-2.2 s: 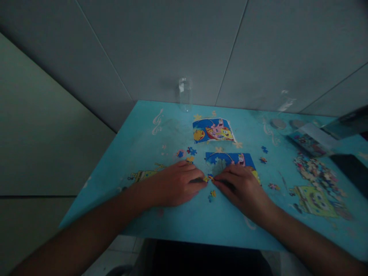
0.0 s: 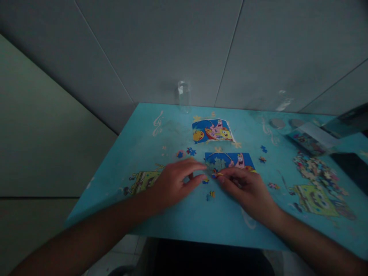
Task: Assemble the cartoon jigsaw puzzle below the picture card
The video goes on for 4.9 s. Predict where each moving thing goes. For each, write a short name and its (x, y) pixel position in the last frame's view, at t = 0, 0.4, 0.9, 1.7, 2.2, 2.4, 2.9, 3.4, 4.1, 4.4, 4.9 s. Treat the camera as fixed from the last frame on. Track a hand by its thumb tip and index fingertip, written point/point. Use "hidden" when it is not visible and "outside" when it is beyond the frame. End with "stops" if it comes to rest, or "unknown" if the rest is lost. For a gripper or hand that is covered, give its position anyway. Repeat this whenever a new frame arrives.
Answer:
yellow puzzle piece with dark blue markings: (217, 174) (215, 175) (212, 180) (213, 181) (213, 182) (212, 182) (211, 184) (215, 172) (216, 174) (216, 174) (214, 179)
left hand: (204, 177)/(206, 174) (201, 187)/(206, 184) (202, 188)/(208, 185) (201, 189)/(208, 186) (201, 191)/(211, 188) (201, 191)/(211, 188) (202, 192)/(209, 189) (199, 189)/(205, 187) (200, 189)/(209, 186) stops
right hand: (219, 180)/(215, 180) (219, 180)/(218, 185) (217, 179)/(214, 180) (215, 179)/(213, 182) (214, 180)/(213, 182) (214, 182)/(212, 184) (214, 186)/(212, 190) (220, 174)/(215, 168) (222, 174)/(219, 176) (221, 174)/(214, 168) (219, 178)/(215, 177)

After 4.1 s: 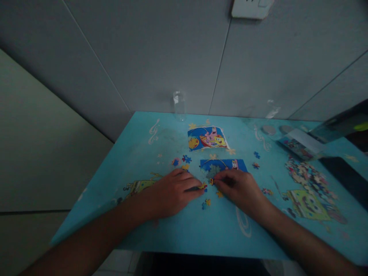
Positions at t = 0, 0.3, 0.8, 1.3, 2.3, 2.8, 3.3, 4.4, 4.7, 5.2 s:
yellow puzzle piece with dark blue markings: (212, 181) (212, 182) (209, 187) (208, 187) (215, 178) (220, 180) stops
left hand: (196, 197)/(204, 194) (195, 197)/(205, 193) (195, 198)/(204, 193) (195, 197)/(204, 193) (195, 197)/(204, 193) (196, 197)/(204, 194) (196, 197)/(203, 193) (166, 155)/(172, 151) (169, 156)/(172, 153) (171, 160)/(173, 158)
right hand: (217, 181)/(214, 183) (216, 182)/(209, 176) (214, 185)/(211, 185) (214, 185)/(212, 189) (218, 180)/(213, 175) (221, 177)/(220, 176) (221, 179)/(215, 174) (221, 180)/(219, 180) stops

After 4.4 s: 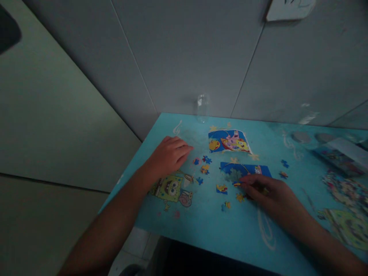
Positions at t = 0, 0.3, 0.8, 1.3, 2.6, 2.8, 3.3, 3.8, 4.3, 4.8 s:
left hand: (189, 154)/(193, 151) (191, 155)/(194, 152) (192, 159)/(194, 158) (193, 160)/(197, 158) (195, 163)/(199, 160) (196, 162)/(200, 158) (210, 185)/(217, 184) (214, 194)/(219, 193) (215, 198)/(220, 196) (215, 198)/(219, 196)
right hand: (242, 184)/(240, 184) (243, 184)/(239, 184) (245, 183)/(241, 183) (246, 183)/(242, 182) (245, 187)/(236, 183) (245, 196)/(241, 197) (242, 200)/(240, 196) (240, 197)/(236, 195) (239, 202)/(236, 199) (239, 201)/(237, 199)

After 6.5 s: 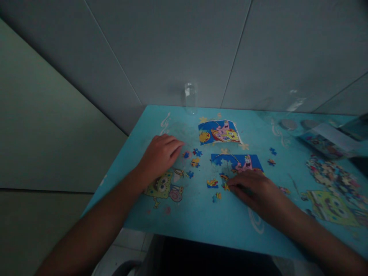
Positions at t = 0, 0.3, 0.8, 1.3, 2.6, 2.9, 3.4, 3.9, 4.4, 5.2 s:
left hand: (181, 148)/(184, 146) (181, 148)/(184, 147) (182, 150)/(185, 148) (198, 172)/(204, 168) (204, 194)/(212, 190) (206, 191)/(211, 188) (206, 191)/(210, 188) (205, 190)/(209, 187) stops
right hand: (234, 186)/(228, 188) (234, 186)/(228, 187) (235, 185)/(226, 182) (233, 183)/(224, 175) (228, 185)/(222, 182) (230, 189)/(225, 190) (228, 180)/(225, 175) (232, 177)/(225, 172) (231, 176)/(227, 173) (230, 175)/(228, 175)

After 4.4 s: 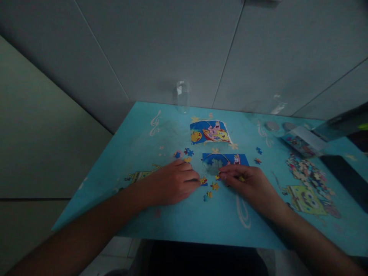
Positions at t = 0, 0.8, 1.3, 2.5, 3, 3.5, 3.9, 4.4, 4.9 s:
left hand: (196, 189)/(200, 186) (194, 191)/(202, 188) (194, 191)/(202, 188) (165, 140)/(172, 130) (169, 147)/(173, 143) (172, 152)/(176, 150) (166, 143)/(171, 140) (181, 156)/(192, 153) (183, 158)/(188, 154)
right hand: (222, 175)/(217, 172) (220, 174)/(219, 174) (221, 177)/(218, 176) (219, 184)/(219, 182) (223, 183)/(217, 182) (224, 183)/(217, 182) (225, 182)/(218, 182) (220, 187)/(216, 187) (213, 202)/(217, 203)

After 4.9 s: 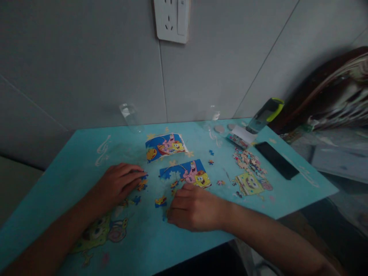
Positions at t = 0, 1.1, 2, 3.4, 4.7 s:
yellow and orange puzzle piece with blue tip: (142, 186) (142, 186) (142, 186) (142, 186) (149, 195)
left hand: (140, 182)/(147, 176) (96, 176)/(108, 165) (125, 179)/(125, 179) (134, 205)/(123, 207) (147, 198)/(150, 194)
right hand: (170, 221)/(177, 219) (170, 229)/(176, 228) (176, 217)/(167, 218) (177, 208)/(171, 207) (175, 215)/(171, 217)

